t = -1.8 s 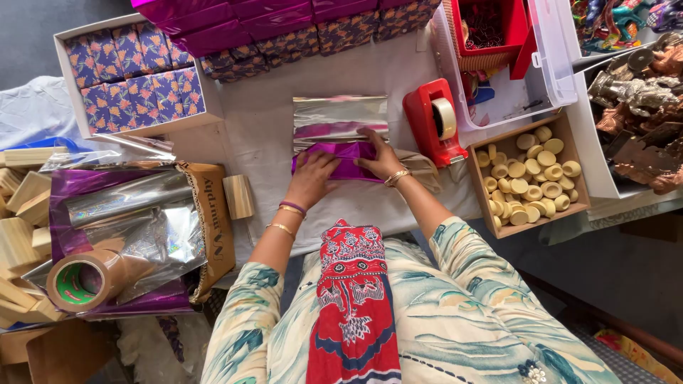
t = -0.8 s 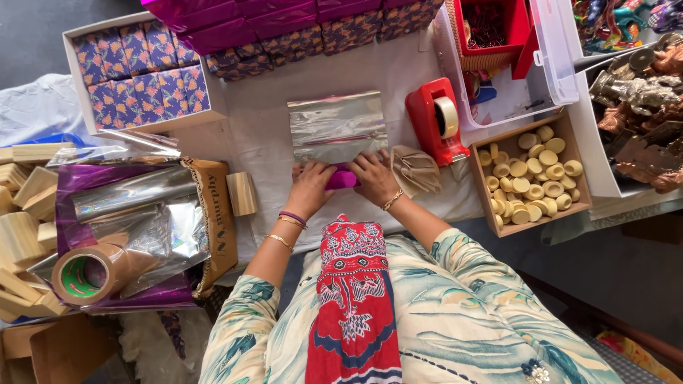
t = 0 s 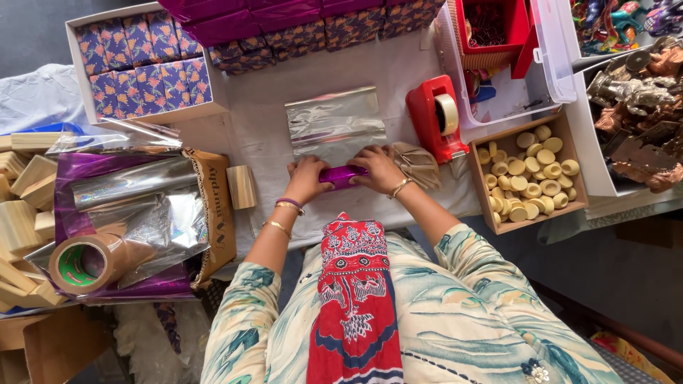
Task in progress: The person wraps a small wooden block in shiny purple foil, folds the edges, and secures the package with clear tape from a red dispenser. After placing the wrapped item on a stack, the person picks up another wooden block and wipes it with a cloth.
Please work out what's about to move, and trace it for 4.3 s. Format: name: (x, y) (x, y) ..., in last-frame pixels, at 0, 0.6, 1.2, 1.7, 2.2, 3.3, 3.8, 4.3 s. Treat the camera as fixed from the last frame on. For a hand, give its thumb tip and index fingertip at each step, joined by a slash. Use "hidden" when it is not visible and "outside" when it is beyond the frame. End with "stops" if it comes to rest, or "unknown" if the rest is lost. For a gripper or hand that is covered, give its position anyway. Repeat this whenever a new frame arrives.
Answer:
strip of clear tape: hidden hidden hidden (460, 151) (460, 135) hidden hidden hidden
left hand: (332, 189)/(329, 172) (331, 190)/(329, 168) (335, 184)/(330, 181) (333, 181)/(331, 179) (333, 181)/(330, 178) (335, 184)/(333, 181) (335, 192)/(331, 190) (337, 192)/(333, 189)
right hand: (352, 182)/(349, 164) (352, 182)/(348, 165) (358, 194)/(353, 175) (468, 146)/(472, 140) (466, 139)/(467, 138) (412, 176)/(411, 170) (352, 190)/(341, 176) (346, 187)/(337, 172)

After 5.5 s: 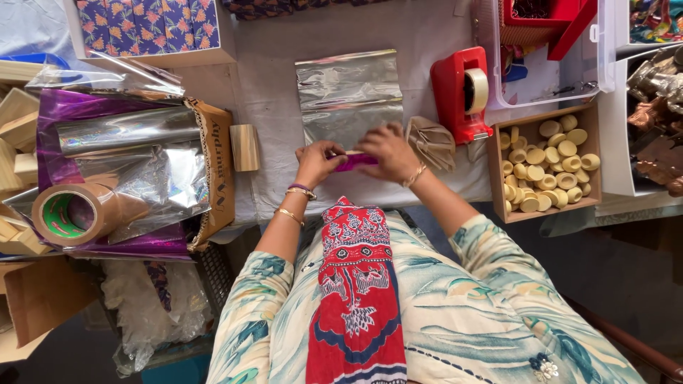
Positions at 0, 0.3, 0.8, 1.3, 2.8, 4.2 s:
left hand: (346, 159)/(342, 155) (348, 155)/(344, 143) (347, 157)/(330, 113) (338, 165)/(341, 127) (334, 152)/(331, 132) (335, 129)/(330, 108)
right hand: (360, 171)/(356, 149) (363, 165)/(355, 146) (362, 147)/(354, 135) (361, 159)/(358, 129) (358, 147)/(352, 126) (360, 144)/(350, 122)

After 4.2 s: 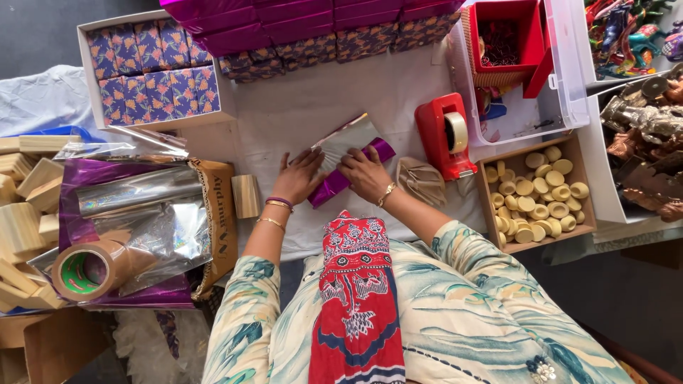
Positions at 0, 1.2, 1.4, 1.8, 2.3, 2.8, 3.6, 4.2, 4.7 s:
purple and silver foil wrapping with wooden block: (345, 160) (324, 151) (323, 146) (323, 146) (329, 165) (333, 177) (332, 174) (341, 164) (340, 157)
left hand: (326, 174)/(321, 155) (318, 156)/(310, 147) (313, 148)/(310, 145) (321, 155)/(311, 141) (326, 173)/(318, 158) (329, 190)/(324, 173) (329, 186)/(323, 174) (324, 174)/(322, 171) (323, 169)/(320, 165)
right hand: (351, 186)/(339, 167) (330, 152)/(321, 142) (328, 152)/(320, 136) (330, 153)/(323, 136) (337, 173)/(329, 157) (345, 187)/(334, 165) (342, 181)/(331, 167) (390, 150)/(392, 141) (467, 164)/(474, 158)

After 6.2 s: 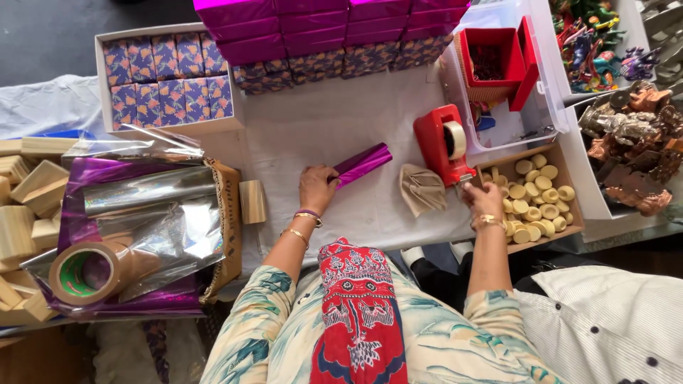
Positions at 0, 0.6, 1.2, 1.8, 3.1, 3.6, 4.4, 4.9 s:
purple and silver foil wrapping with wooden block: (353, 167) (347, 172) (345, 175) (346, 174) (359, 170) (359, 170) (365, 149) (386, 170)
strip of clear tape: (461, 186) (376, 194) (352, 188) hidden hidden hidden hidden hidden
left hand: (339, 180)/(336, 176) (338, 187)/(337, 185) (335, 197)/(340, 185) (336, 197)/(342, 186) (369, 187)/(369, 175) (383, 188)/(386, 184) (361, 178)/(339, 146) (394, 204)/(354, 143)
right hand: (468, 182)/(482, 179) (372, 191)/(374, 188) (350, 191)/(367, 183) (349, 186)/(364, 184) (390, 183)/(384, 158) (430, 189)/(398, 154) (383, 194)/(382, 179) (383, 188)/(386, 155)

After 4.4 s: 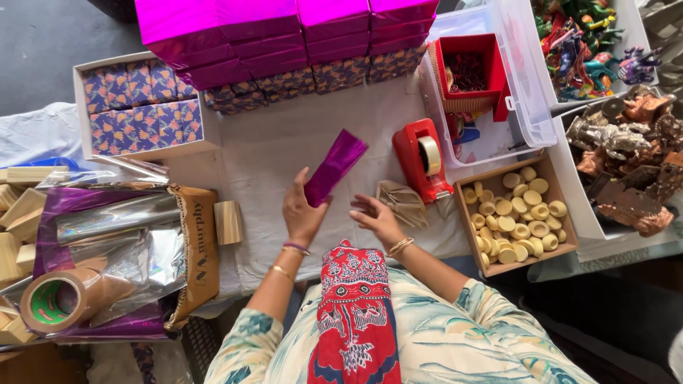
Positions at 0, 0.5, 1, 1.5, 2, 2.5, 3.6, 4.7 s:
purple and silver foil wrapping with wooden block: (334, 169) (342, 196) (335, 193) (339, 195) (323, 194) (327, 195) (327, 205) (336, 214)
left hand: (331, 198)/(305, 168) (346, 233)/(300, 174) (333, 199)/(327, 180) (327, 205)/(272, 160) (320, 195)/(320, 180) (320, 194)/(311, 177) (314, 192)/(317, 181) (307, 195)/(308, 177)
right hand: (354, 213)/(355, 197) (338, 216)/(337, 183) (334, 217)/(332, 195) (338, 213)/(338, 193) (331, 212)/(328, 191) (334, 190)/(333, 186) (322, 210)/(327, 180) (325, 201)/(321, 172)

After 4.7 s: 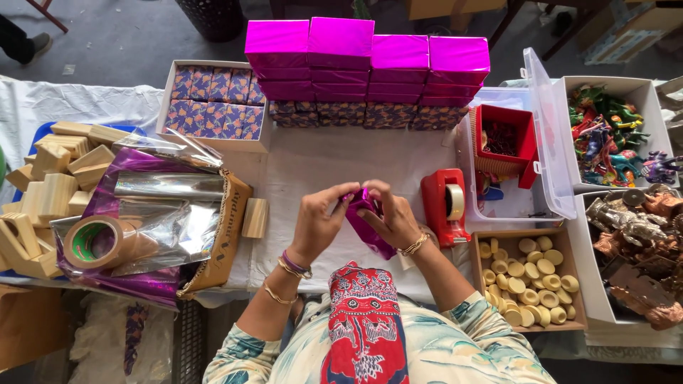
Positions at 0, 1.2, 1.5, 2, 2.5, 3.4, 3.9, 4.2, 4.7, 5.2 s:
purple and silver foil wrapping with wooden block: (368, 224) (375, 237) (365, 224) (361, 218) (370, 226) (370, 238) (363, 223) (365, 229) (364, 200) (369, 192)
left hand: (350, 198)/(355, 183) (356, 224)/(360, 214) (359, 215)/(351, 173) (362, 229)/(362, 196) (377, 242)/(356, 205) (363, 235)/(358, 211) (348, 234)/(339, 211) (366, 253)/(359, 215) (330, 218)/(326, 201) (339, 216)/(332, 197)
right hand: (361, 211)/(364, 184) (381, 218)/(371, 204) (372, 222)/(363, 211) (377, 227)/(367, 189) (364, 246)/(363, 206) (372, 258)/(363, 186) (361, 242)/(374, 193) (370, 247)/(364, 212) (481, 214)/(483, 207) (475, 237)/(478, 235)

